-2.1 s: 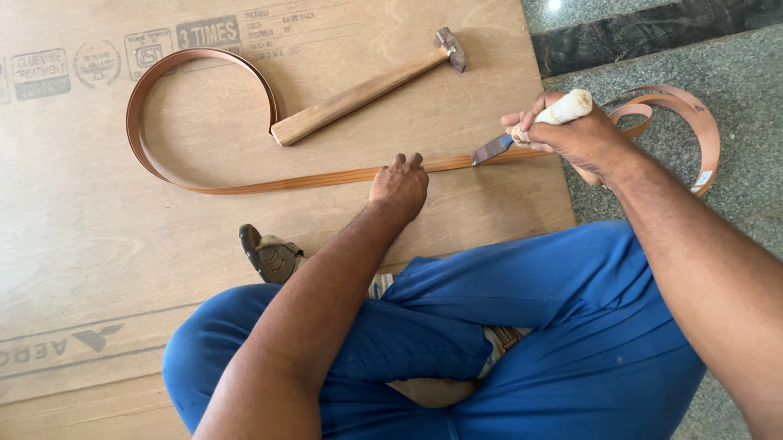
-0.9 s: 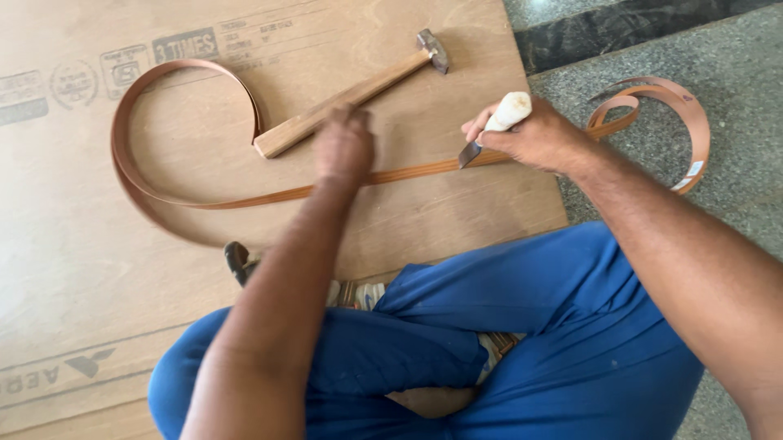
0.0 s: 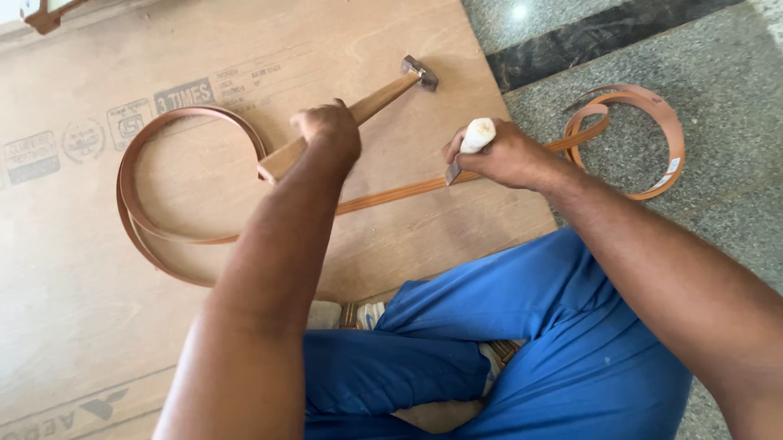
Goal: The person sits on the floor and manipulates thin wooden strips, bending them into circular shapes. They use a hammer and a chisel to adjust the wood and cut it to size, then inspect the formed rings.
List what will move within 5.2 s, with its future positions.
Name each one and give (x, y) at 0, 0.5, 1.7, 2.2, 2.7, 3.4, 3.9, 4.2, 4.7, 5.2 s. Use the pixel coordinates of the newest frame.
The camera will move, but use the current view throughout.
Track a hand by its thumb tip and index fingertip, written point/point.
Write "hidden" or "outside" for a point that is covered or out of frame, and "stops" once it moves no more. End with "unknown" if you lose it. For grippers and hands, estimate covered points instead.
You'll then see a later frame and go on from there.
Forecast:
wooden-handled hammer: (365, 109) (402, 53) (416, 182) (420, 176) stops
white-handled chisel: (466, 149) (506, 150) (496, 202) (378, 184) (358, 177) stops
curled thin wooden strip: hidden hidden (211, 192) (211, 192) (214, 186) (230, 134) (270, 127) (270, 124) (272, 127) (295, 126)
taped roll of wooden strip: (625, 142) (625, 142) (625, 142) (625, 142) (625, 142) (626, 135) (622, 144) (634, 147) (575, 120) (486, 143)
left hand: (344, 133)/(332, 101) (352, 130)/(322, 124) (398, 206)/(382, 194) (338, 193)/(334, 181) (272, 202)/(260, 194) (379, 194)/(389, 196) (378, 197)/(374, 196) (373, 195)/(372, 194) (404, 173)/(401, 164) (430, 171)/(435, 143)
right hand: (457, 160)/(451, 158) (465, 161)/(457, 160) (434, 152)/(441, 139) (429, 214)/(434, 192) (548, 137)/(549, 137) (560, 139)/(573, 129) (576, 149)/(565, 138) (574, 183)/(588, 168) (527, 130)/(524, 127) (474, 198)/(462, 161)

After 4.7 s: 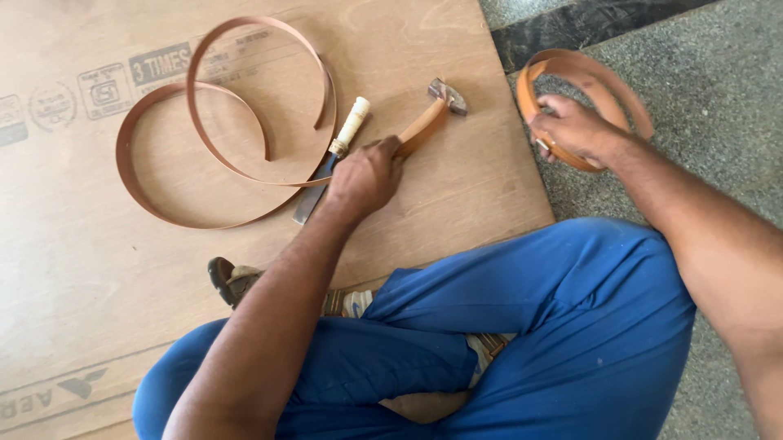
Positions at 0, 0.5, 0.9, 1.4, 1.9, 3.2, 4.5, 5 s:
curled thin wooden strip: (263, 103) (286, 102) (321, 83) (348, 100) (341, 85) (347, 100) (381, 69) (394, 135)
taped roll of wooden strip: (580, 111) (484, 129) (484, 131) (583, 134) (719, 190) stops
left hand: (400, 158)/(398, 149) (427, 157)/(434, 129) (424, 154)/(424, 140) (447, 205)/(440, 187) (402, 168)/(392, 154) (456, 207)/(454, 191) (404, 176)/(395, 172) (329, 109)/(336, 117)
right hand: (530, 120)/(527, 116) (471, 187)/(461, 148) (466, 178)/(466, 134) (548, 112)/(562, 89) (556, 147)/(562, 137) (444, 66)/(417, 77) (380, 161)/(382, 171) (371, 211)/(379, 209)

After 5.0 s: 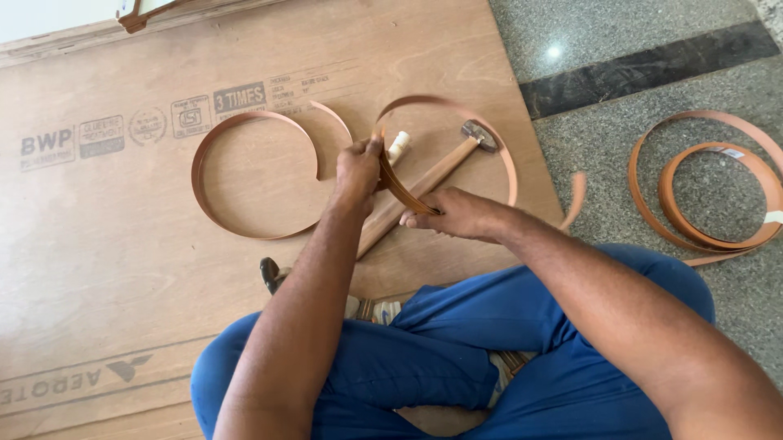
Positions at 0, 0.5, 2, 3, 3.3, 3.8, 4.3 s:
curled thin wooden strip: (434, 153) (489, 103) (502, 130) (433, 214) (426, 213) (477, 230) (490, 233)
left hand: (377, 132)/(382, 141) (474, 191)/(458, 187) (479, 184)/(487, 188) (471, 102)/(486, 64) (459, 106)/(481, 71) (466, 91)/(467, 85) (492, 112)/(510, 126)
right hand: (408, 220)/(414, 222) (485, 104)/(458, 120) (558, 38)/(514, 30) (460, 125)/(444, 134) (461, 120)/(448, 124) (476, 102)/(462, 47) (511, 104)/(526, 17)

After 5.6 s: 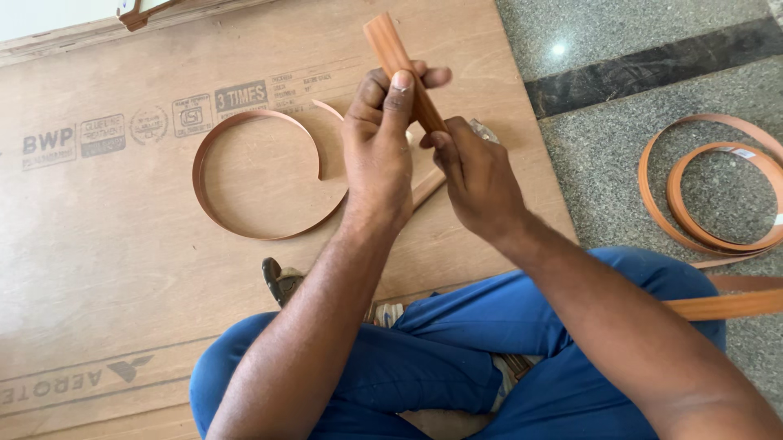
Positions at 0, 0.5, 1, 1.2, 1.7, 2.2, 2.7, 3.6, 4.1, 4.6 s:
curled thin wooden strip: (685, 308) (703, 300) (704, 298) (712, 302) (419, 178) (434, 184) (428, 183) (416, 184) (337, 192) (287, 227)
left hand: (399, 77)/(419, 72) (368, 83)/(359, 57) (371, 98)/(363, 84) (401, 135)/(403, 110) (347, 173)/(341, 180) (364, 197)/(350, 200) (373, 180)/(372, 179) (357, 187)/(363, 183) (313, 201)/(308, 204) (392, 222)/(385, 222)
right hand: (433, 132)/(429, 148) (432, 140)/(432, 172) (436, 145)/(427, 153) (436, 156)/(431, 164) (464, 182)/(470, 190) (465, 183)/(475, 190) (466, 189)/(465, 190) (467, 192)/(471, 194) (487, 188)/(498, 196) (457, 208)/(469, 216)

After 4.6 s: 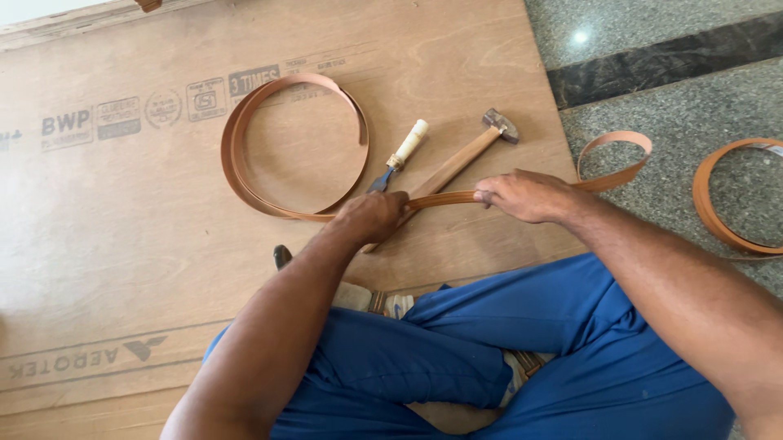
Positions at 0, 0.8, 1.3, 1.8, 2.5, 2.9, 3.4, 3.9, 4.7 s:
curled thin wooden strip: (300, 214) (245, 223) (218, 254) (223, 220) (181, 235) (190, 232) (210, 234) (225, 222) (222, 226)
left hand: (406, 210)/(399, 210) (323, 219)/(319, 219) (304, 245)/(301, 252) (289, 217)/(290, 215) (258, 232)/(255, 235) (261, 229)/(260, 223) (386, 215)/(386, 204) (447, 251)/(440, 207) (436, 249)/(441, 207)
right hand: (474, 196)/(485, 205) (493, 199)/(498, 210) (452, 213)/(444, 205) (434, 196)/(436, 195) (449, 202)/(456, 207) (451, 205)/(454, 201) (448, 207)/(452, 204) (452, 204)/(455, 200) (424, 157)/(435, 150)

